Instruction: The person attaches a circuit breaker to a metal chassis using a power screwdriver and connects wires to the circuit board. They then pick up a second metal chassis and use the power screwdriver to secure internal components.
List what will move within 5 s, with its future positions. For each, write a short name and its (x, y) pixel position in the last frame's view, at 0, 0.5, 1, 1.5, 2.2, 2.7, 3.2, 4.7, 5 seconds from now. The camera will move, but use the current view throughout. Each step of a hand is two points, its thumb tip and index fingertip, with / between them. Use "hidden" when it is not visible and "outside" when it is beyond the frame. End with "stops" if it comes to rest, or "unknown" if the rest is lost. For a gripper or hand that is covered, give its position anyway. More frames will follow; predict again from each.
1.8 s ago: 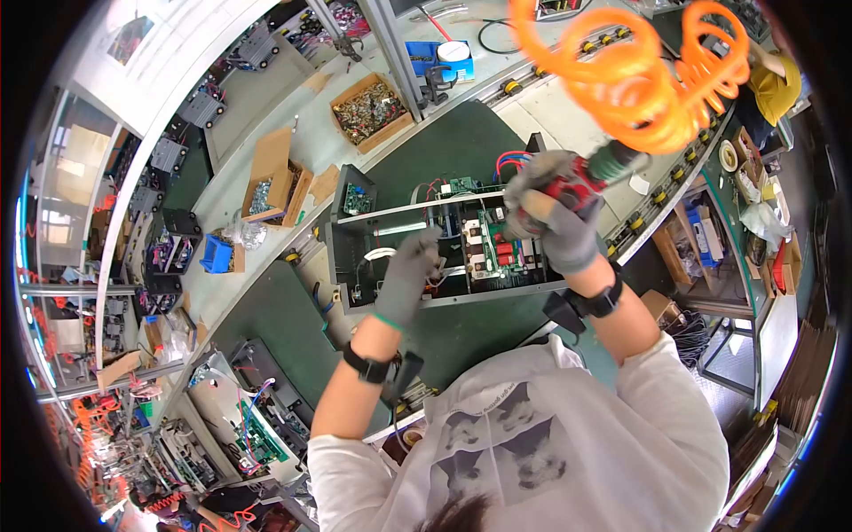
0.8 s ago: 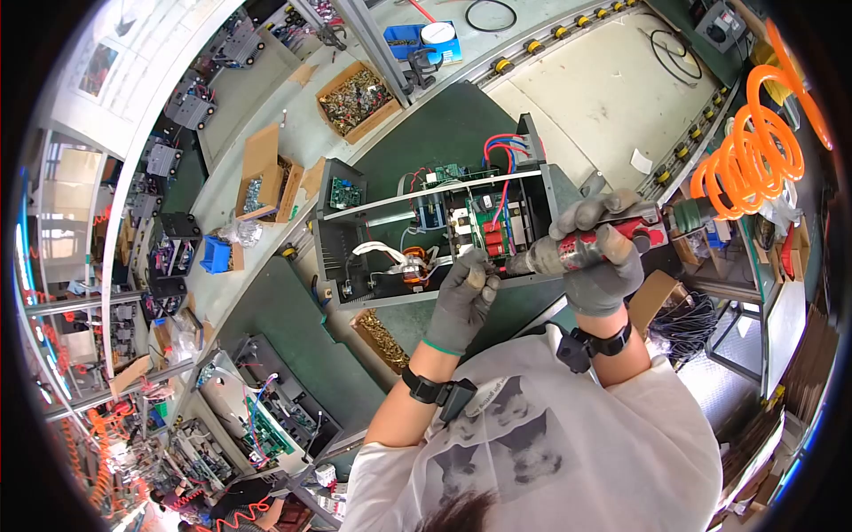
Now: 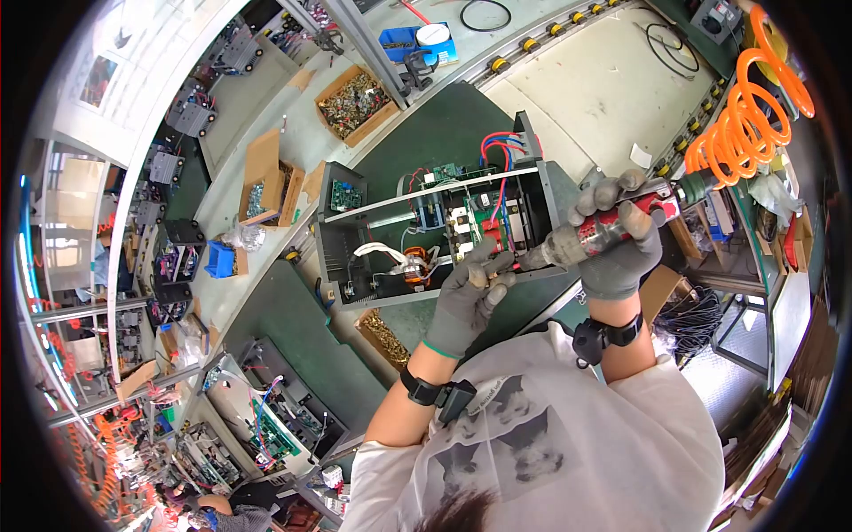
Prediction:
red power screwdriver: (606, 229) (630, 222) (635, 223) (639, 224) (636, 224) (637, 227) (638, 226) (612, 224) (610, 224)
blue wire: (506, 158) hidden hidden hidden (505, 199) (506, 193) (503, 192) (490, 192) (497, 195)
left hand: (480, 263)/(490, 244) (472, 228)/(474, 219) (485, 224)/(486, 217) (511, 214)/(500, 209) (504, 220)/(493, 224) (509, 209)/(497, 222) (498, 224)/(492, 237) (487, 223)/(479, 227) (501, 233)/(491, 236)
right hand: (632, 210)/(625, 180) (655, 204)/(654, 179) (656, 209)/(656, 185) (655, 209)/(656, 187) (647, 210)/(650, 187) (649, 213)/(649, 191) (651, 212)/(654, 190) (623, 207)/(625, 185) (623, 207)/(627, 184)

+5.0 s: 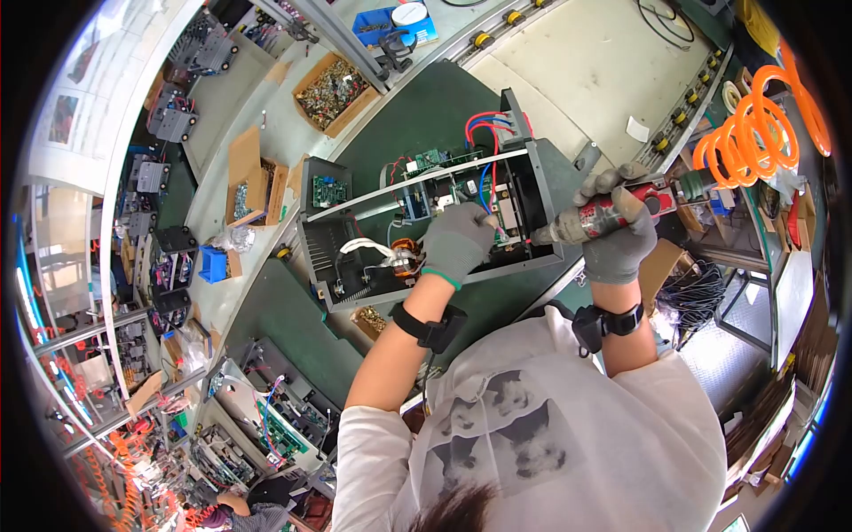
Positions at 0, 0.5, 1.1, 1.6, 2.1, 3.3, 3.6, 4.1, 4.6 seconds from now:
red power screwdriver: (607, 214) (632, 216) (639, 218) (628, 216) (619, 208) (498, 175) (495, 174) (486, 188) (476, 194)
blue wire: (483, 184) (491, 177) (495, 162) (477, 176) (471, 175) hidden hidden hidden hidden
left hand: (491, 221)/(481, 224) (495, 204)/(482, 203) (489, 178)/(474, 185) (471, 202)/(461, 205) (466, 195)/(449, 210) (458, 201)/(445, 207) (460, 200)/(447, 208) (455, 205)/(443, 204) (446, 218)/(452, 213)
right hand: (622, 196)/(625, 170) (642, 203)/(648, 178) (650, 205)/(655, 178) (637, 204)/(642, 177) (628, 197)/(630, 170) (462, 203)/(458, 169) (459, 201)/(455, 173) (458, 211)/(443, 191) (448, 221)/(439, 194)

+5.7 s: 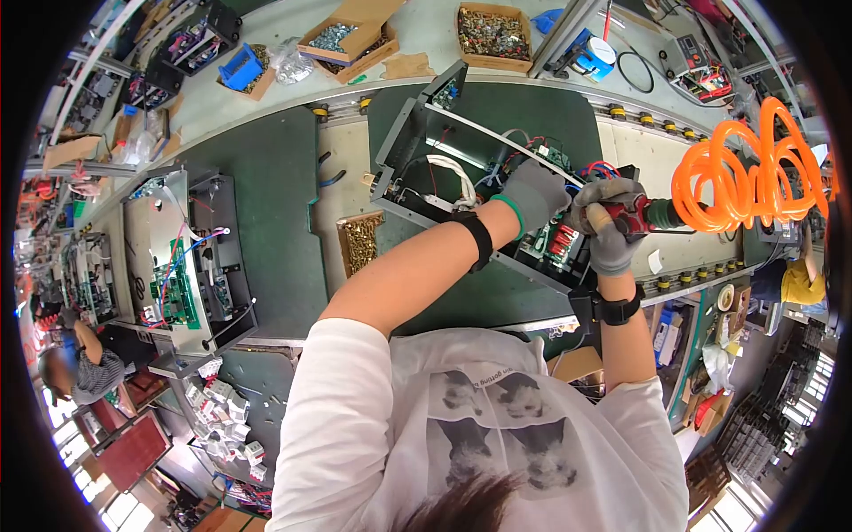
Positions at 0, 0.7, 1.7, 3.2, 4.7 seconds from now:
red power screwdriver: (622, 215) (657, 220) (696, 317) (689, 286) (669, 251)
left hand: (545, 209)/(546, 202) (546, 213)/(548, 205) (589, 276)/(584, 283) (581, 240)/(576, 233) (568, 250)/(574, 224)
right hand: (588, 211)/(607, 190) (635, 209)/(658, 187) (705, 319)/(716, 297) (688, 277)/(701, 269) (644, 245)/(661, 233)

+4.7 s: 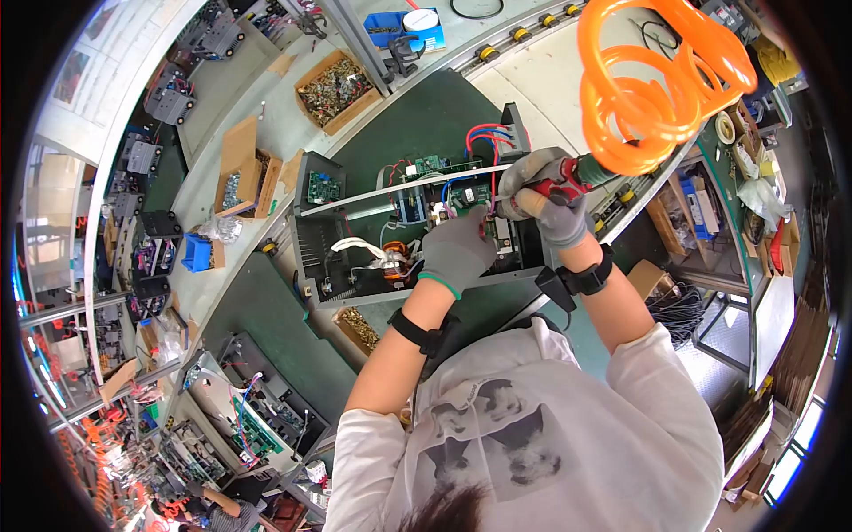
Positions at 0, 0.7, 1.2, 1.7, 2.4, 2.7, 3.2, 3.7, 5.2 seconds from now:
red power screwdriver: (556, 182) (520, 200) (594, 136) (532, 114) (594, 149) (589, 267) (572, 309) (527, 350) (442, 318)
metal chassis with circuit boards: (421, 230) (421, 230) (421, 230) (419, 232) (412, 224) (406, 228) (395, 281) (376, 283) (582, 171)
left hand: (483, 242)/(478, 211) (479, 235)/(475, 229) (415, 275)/(406, 250) (346, 292)/(358, 286) (353, 276)/(351, 280) (352, 269)/(351, 264) (342, 284)/(334, 277) (359, 251)/(328, 238) (246, 479)/(242, 479)
right hand: (523, 199)/(530, 174) (479, 216)/(479, 188) (556, 140)/(559, 117) (510, 128)/(520, 116) (557, 158)/(573, 118) (549, 254)/(582, 224) (545, 311)/(564, 284) (489, 349)/(519, 326) (433, 334)/(432, 318)

